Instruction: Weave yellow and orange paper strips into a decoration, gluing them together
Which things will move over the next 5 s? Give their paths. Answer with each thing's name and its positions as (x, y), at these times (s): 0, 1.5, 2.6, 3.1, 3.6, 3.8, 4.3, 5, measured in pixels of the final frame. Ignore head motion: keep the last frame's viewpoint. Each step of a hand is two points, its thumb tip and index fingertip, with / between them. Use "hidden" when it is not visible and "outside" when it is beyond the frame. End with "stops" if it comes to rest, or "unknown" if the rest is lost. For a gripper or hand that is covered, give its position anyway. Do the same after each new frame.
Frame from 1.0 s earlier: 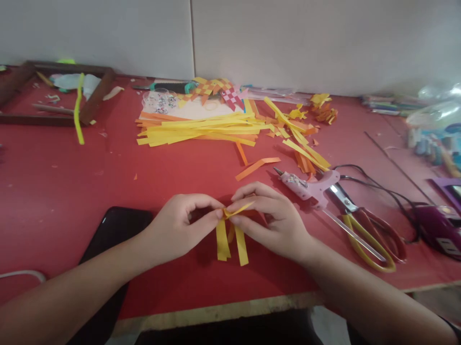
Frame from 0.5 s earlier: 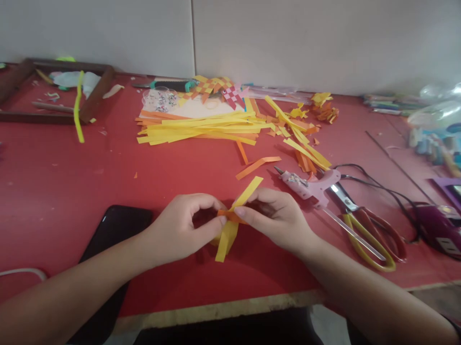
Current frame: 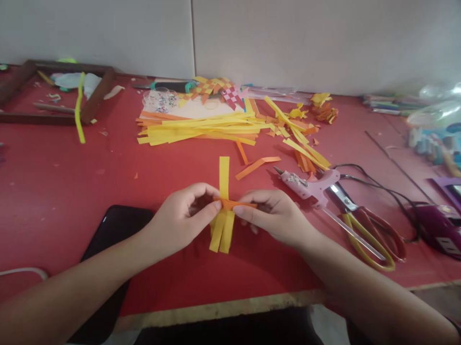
woven yellow and orange paper strips: (225, 213) (241, 220) (231, 227) (227, 226) (227, 208) (219, 191) (217, 178) (222, 184)
orange paper strip: (257, 164) (257, 164) (257, 164) (257, 164) (282, 167) (296, 169) (255, 203) (263, 224)
right hand: (232, 209)/(237, 218) (233, 213)/(237, 211) (235, 217)/(228, 212) (255, 190)/(245, 178) (261, 156)/(253, 162) (291, 146)/(285, 143) (248, 198)/(248, 188) (241, 199)/(247, 208)

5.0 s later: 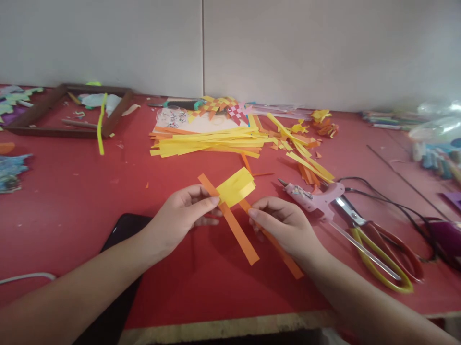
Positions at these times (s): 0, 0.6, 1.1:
woven yellow and orange paper strips: (229, 195) (232, 201) (235, 205)
left hand: (221, 198)/(218, 202) (227, 206)/(225, 209) (232, 213)/(226, 207)

